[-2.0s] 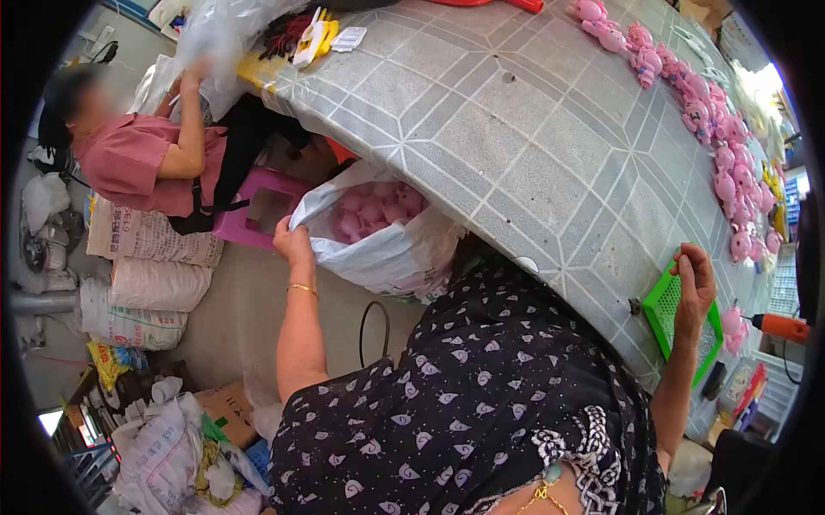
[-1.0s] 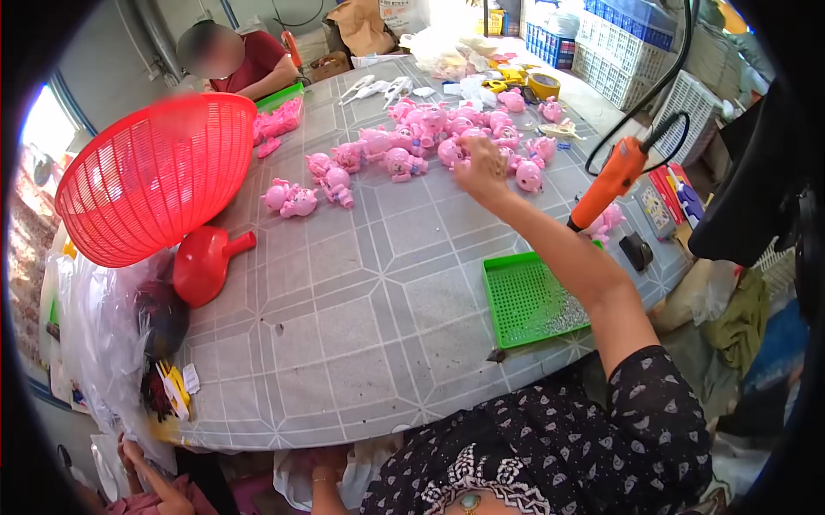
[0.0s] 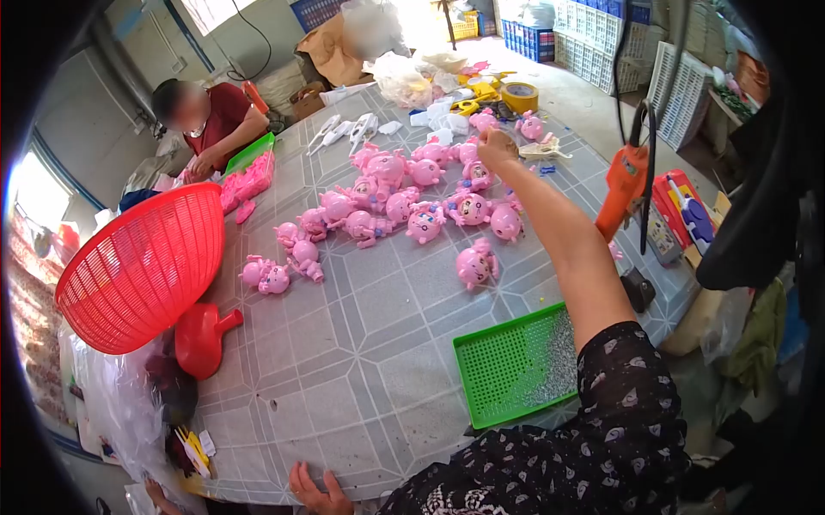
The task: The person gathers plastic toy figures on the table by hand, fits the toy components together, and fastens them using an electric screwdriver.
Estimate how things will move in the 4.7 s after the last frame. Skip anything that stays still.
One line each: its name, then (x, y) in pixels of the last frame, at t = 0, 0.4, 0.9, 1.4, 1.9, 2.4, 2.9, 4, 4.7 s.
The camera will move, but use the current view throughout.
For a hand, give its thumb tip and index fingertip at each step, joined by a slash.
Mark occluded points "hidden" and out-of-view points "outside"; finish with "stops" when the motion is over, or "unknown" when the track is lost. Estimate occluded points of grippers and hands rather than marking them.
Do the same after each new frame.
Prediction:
pink toy figure: hidden hidden hidden hidden hidden (275, 241) (281, 252) (337, 229) (426, 442)
pink toy figure: (365, 228) (365, 228) (365, 228) (365, 228) (353, 269) (418, 338) stops
pink toy figure: hidden hidden hidden hidden (338, 247) (375, 334) stops
pink toy figure: (305, 259) (305, 259) (305, 259) (305, 259) (305, 259) (305, 259) (319, 317) (341, 361) (341, 361)
pink toy figure: (272, 279) (272, 279) (272, 279) (272, 279) (272, 279) (272, 279) (289, 302) (305, 362) (305, 362)
pink toy figure: (254, 272) (254, 272) (254, 272) (254, 272) (254, 272) (254, 272) (281, 276) (302, 330) (302, 330)
left hand: (332, 471)/(303, 462) (328, 469)/(306, 460) (324, 476)/(306, 465) (322, 474)/(305, 464) (325, 472)/(302, 463) (223, 295)/(222, 288) (251, 265)/(260, 257) (341, 400)/(308, 373) (401, 454)/(401, 430)
right hand: (478, 145)/(482, 140) (432, 180)/(438, 179) (375, 166)/(378, 159) (356, 152)/(360, 131) (345, 208)/(339, 196) (304, 220)/(301, 204) (282, 260)/(276, 242) (334, 216)/(330, 208) (428, 444)/(416, 384)

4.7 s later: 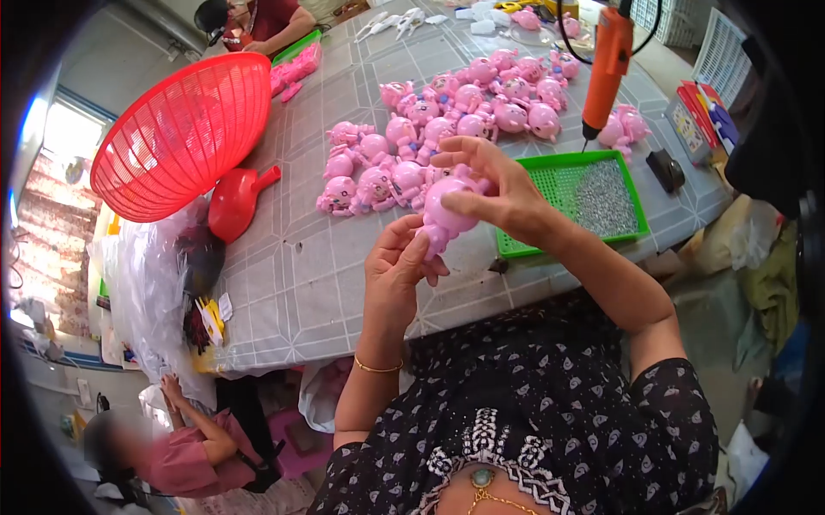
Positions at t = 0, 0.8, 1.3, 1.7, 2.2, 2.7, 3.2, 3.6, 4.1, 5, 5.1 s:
orange electric screwdriver: (607, 71) (607, 71) (607, 71) (607, 71) (607, 71) (607, 71) (607, 71) (597, 81) (561, 132) (559, 140) (559, 138)
pink toy figure: (447, 210) (462, 218) (435, 248) (415, 247) (407, 247) (417, 272) (468, 240) (473, 229) (464, 232) stops
left hand: (419, 236)/(423, 217) (445, 249)/(454, 237) (409, 236)/(419, 220) (387, 242)/(402, 223) (369, 242)/(388, 221) (427, 297)/(410, 252) (476, 267)/(465, 223) (474, 253)/(476, 212) (469, 258)/(469, 218) (470, 252)/(462, 213) (469, 250)/(462, 212)
right hand: (449, 196)/(443, 145) (469, 254)/(479, 184) (457, 275)/(460, 228) (430, 270)/(424, 260) (432, 264)/(427, 245) (444, 270)/(440, 240) (620, 110)/(638, 91) (569, 85)/(567, 80) (508, 155)/(517, 157) stops

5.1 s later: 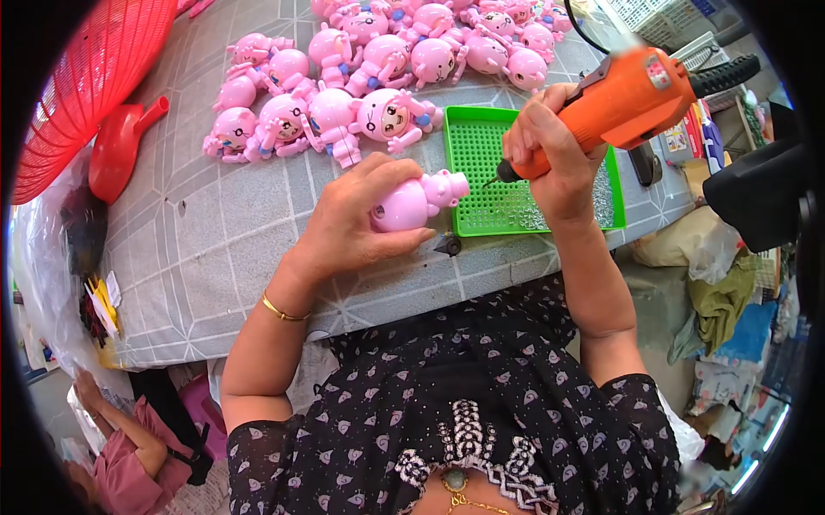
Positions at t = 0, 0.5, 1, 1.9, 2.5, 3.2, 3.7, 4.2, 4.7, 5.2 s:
orange electric screwdriver: (599, 112) (650, 117) (609, 92) (594, 96) (592, 79) (636, 143) (639, 147) (640, 150) (625, 154) (602, 142)
right hand: (528, 110)/(543, 117) (638, 92)/(621, 103) (578, 70)/(571, 87) (520, 88)/(539, 103) (471, 83)/(515, 110) (571, 120)/(581, 131) unknown

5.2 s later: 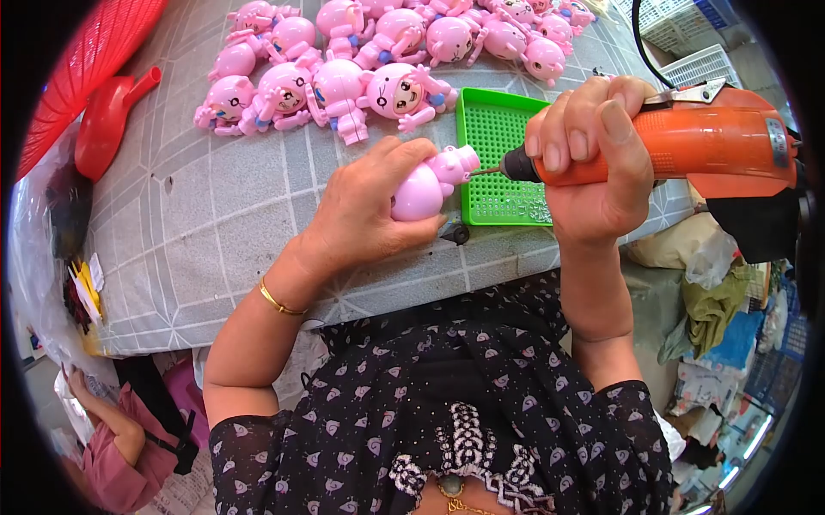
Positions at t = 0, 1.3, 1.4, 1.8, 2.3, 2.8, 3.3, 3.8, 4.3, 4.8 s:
orange electric screwdriver: (664, 145) (657, 191) (658, 192) (663, 173) (643, 131) (640, 106) (645, 122) (667, 125) (649, 114) (647, 108)
left hand: (431, 214)/(430, 155) (432, 209)/(429, 152) (432, 211)/(429, 152) (432, 209)/(431, 151) (435, 200)/(427, 146) (436, 197)/(432, 144) (441, 196)/(434, 151) (433, 200)/(432, 151) (434, 199)/(433, 150) (442, 200)/(438, 152)
right hand: (596, 100)/(612, 123) (604, 157)/(611, 164) (606, 157)/(613, 164) (600, 131)/(608, 153) (545, 94)/(570, 117) (541, 82)/(562, 100) (543, 98)/(567, 116) (589, 96)/(588, 98) (564, 93)/(566, 90) (536, 91)/(555, 101)

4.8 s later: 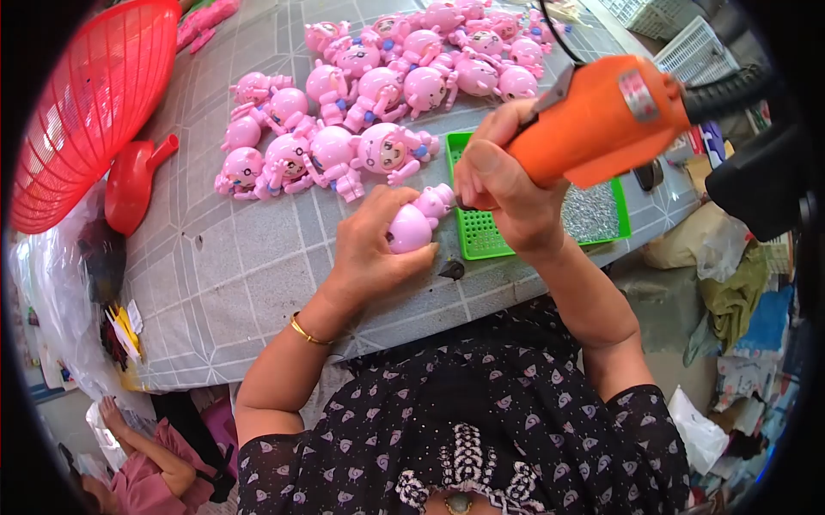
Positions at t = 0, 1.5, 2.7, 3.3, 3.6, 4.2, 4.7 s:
orange electric screwdriver: (577, 131) (645, 166) (649, 156) (615, 154) (620, 159) (616, 164) (621, 169)
pink toy figure: (416, 220) (404, 264) (426, 233) (431, 228) stops
left hand: (429, 244)/(419, 202) (400, 303)/(401, 240) (443, 263)/(428, 197) (450, 260)/(427, 196) (448, 261)/(423, 200) (450, 259)/(422, 200) (453, 255)/(418, 199)
right hand: (465, 148)/(488, 150) (582, 155)/(584, 157) (600, 146)/(599, 144) (587, 134)/(568, 135) (590, 146)/(573, 144) (571, 147)/(566, 152) (569, 153)/(568, 163)

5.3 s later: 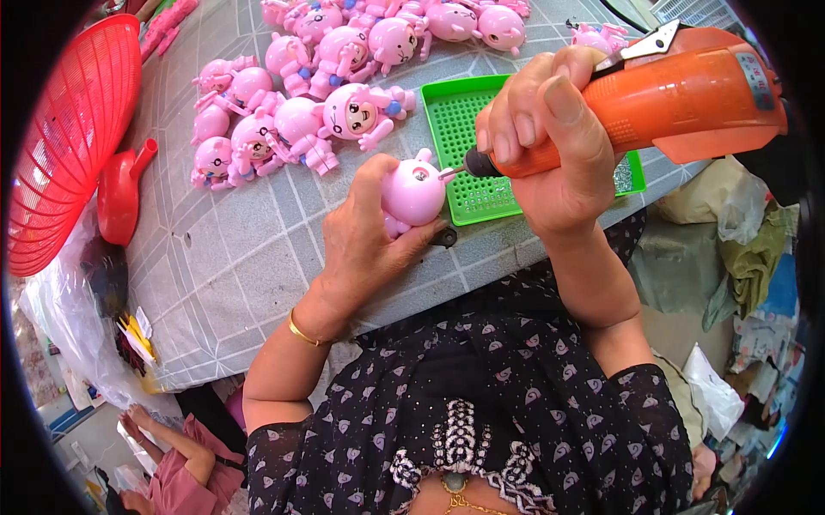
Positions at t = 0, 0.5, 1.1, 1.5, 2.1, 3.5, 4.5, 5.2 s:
orange electric screwdriver: (638, 106) (637, 107) (632, 106) (627, 121) (618, 138) (597, 78) (596, 76) (596, 88)
right hand: (549, 91)/(554, 97) (549, 92)/(554, 104) (516, 98)/(538, 105) (527, 103)/(547, 115) (515, 110)/(538, 121) (548, 57)/(544, 83) (503, 79)/(514, 82) (458, 103)/(497, 87)

